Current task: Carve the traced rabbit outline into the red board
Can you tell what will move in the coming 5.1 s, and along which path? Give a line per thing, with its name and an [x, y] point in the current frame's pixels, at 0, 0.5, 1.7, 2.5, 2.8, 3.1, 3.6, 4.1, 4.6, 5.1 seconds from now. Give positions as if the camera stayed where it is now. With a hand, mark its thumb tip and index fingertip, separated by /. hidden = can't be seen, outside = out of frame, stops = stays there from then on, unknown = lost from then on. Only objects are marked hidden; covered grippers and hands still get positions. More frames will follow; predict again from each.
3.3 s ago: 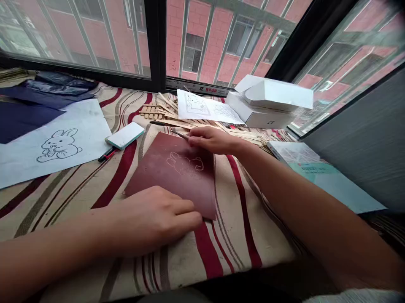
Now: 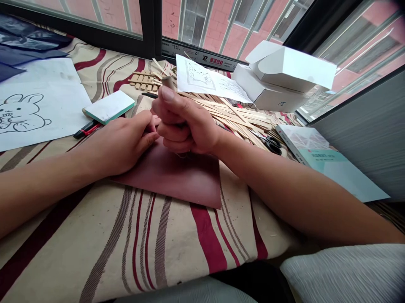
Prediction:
wooden-handled carving knife: [177, 114] [189, 113] [203, 105] hidden [225, 116] [225, 118] [226, 124] stops
thin black-handled needle file: [225, 129] [225, 129] [225, 129] [225, 129] [225, 129] [219, 117] [251, 86] hidden [241, 128] [233, 147]
left hand: [155, 133]/[149, 134] [156, 134]/[152, 135] [161, 137]/[162, 133] stops
right hand: [148, 82]/[178, 121] [133, 85]/[186, 125] [176, 36]/[191, 120] [216, 26]/[241, 71] [221, 114]/[214, 108] [216, 123]/[214, 125] [228, 112]/[222, 110] [245, 90]/[230, 111] [247, 148]/[220, 153] [234, 162]/[219, 160]

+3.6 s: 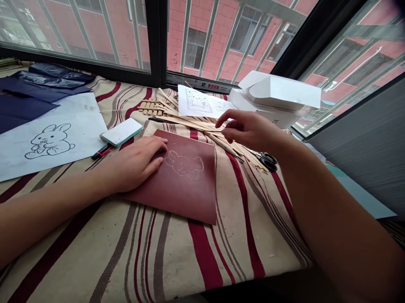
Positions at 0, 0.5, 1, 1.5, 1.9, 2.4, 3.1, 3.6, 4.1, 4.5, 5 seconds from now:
thin black-handled needle file: [227, 129] hidden [213, 164] [219, 171] [217, 172] [211, 174] [208, 175] stops
right hand: [222, 134]/[217, 132] [229, 124]/[220, 138] [234, 170]/[213, 173] [229, 180]/[216, 177] [227, 176]/[205, 170] [227, 174]/[203, 174] [227, 176]/[205, 175] stops

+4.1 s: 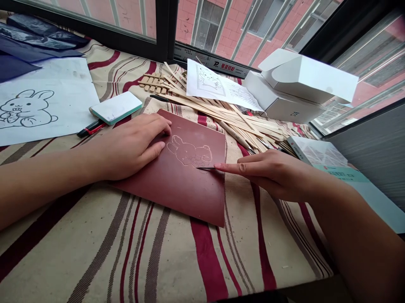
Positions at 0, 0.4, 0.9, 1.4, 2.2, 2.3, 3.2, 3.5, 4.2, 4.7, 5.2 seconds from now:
thin black-handled needle file: [225, 169] [224, 169] [225, 169] [223, 169] [229, 159] [231, 152] [224, 170] stops
right hand: [241, 173]/[208, 169] [242, 170]/[210, 169] [242, 171]/[210, 169] [243, 173]/[210, 169] [247, 163]/[217, 158] [246, 162]/[218, 156] [244, 173]/[210, 169] stops

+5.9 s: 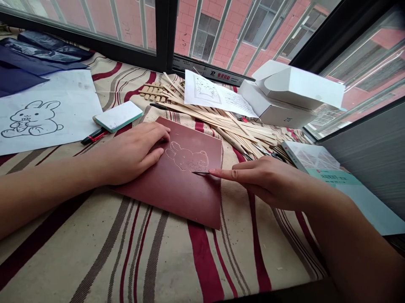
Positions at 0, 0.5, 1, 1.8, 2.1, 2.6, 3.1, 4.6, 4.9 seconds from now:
thin black-handled needle file: [221, 174] [224, 173] [223, 174] [221, 174] [222, 174] [224, 175] [224, 174] [223, 174] [252, 126]
left hand: [165, 150]/[168, 145] [166, 149]/[168, 146] [166, 150]/[168, 145] [166, 149]/[168, 145] [167, 150]/[169, 145] [167, 150]/[169, 144] [166, 150]/[169, 145] [165, 149]/[169, 143] [175, 188]/[195, 177]
right hand: [240, 177]/[209, 174] [239, 176]/[208, 173] [241, 176]/[209, 173] [240, 176]/[207, 173] [241, 176]/[208, 174] [240, 176]/[209, 173] [241, 175]/[209, 174] [239, 176]/[209, 174] [254, 146]/[235, 125]

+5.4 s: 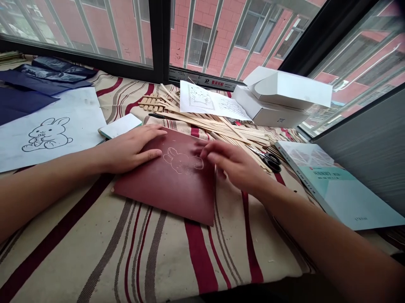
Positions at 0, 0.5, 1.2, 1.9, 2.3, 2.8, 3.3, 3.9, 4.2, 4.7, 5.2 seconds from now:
red board with rabbit outline: [173, 173] [170, 170] [176, 173] [173, 178] stops
wooden-handled carving knife: [220, 139] [220, 139] [220, 139] [220, 139] [220, 139] [220, 139] [220, 139] [220, 139] [220, 139] [224, 144] [199, 110]
thin black-handled needle file: [212, 151] [197, 199] [227, 155] [213, 159] [211, 162] [209, 162] [210, 160] [209, 159] [223, 136] [221, 160] [221, 160]
left hand: [164, 153]/[167, 136] [166, 146]/[166, 133] [148, 147]/[132, 147] [161, 152]/[163, 145] [160, 153]/[163, 146] [161, 153]/[163, 148] [162, 153]/[164, 149] [162, 154]/[165, 147] [179, 166]/[185, 151] [173, 152]/[173, 140] [172, 152]/[175, 146]
right hand: [208, 156]/[208, 162] [202, 217]/[202, 204] [228, 159]/[223, 157] [219, 165]/[201, 155] [219, 167]/[200, 159] [220, 168]/[199, 159] [223, 164]/[201, 159] [222, 163]/[201, 156] [226, 149]/[216, 131] [232, 149]/[226, 143] [190, 99]/[200, 116]

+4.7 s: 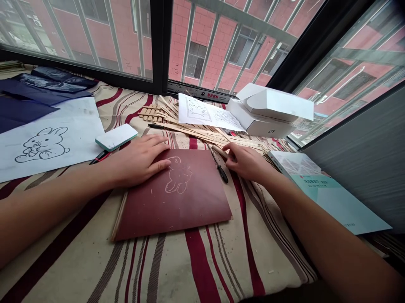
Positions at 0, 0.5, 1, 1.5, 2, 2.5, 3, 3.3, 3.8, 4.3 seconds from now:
wooden-handled carving knife: [222, 154] [205, 128] [193, 134] [191, 136] [191, 137] [190, 138] [175, 140] [176, 141] [179, 141] [183, 140]
right hand: [229, 158]/[223, 152] [191, 113]/[200, 129] [184, 103]/[190, 123] [186, 115]/[188, 120] [188, 111]/[195, 122] [189, 109]/[196, 128] [164, 116]/[178, 129] [165, 114]/[182, 132] [171, 114]/[185, 131] [173, 107]/[187, 129]

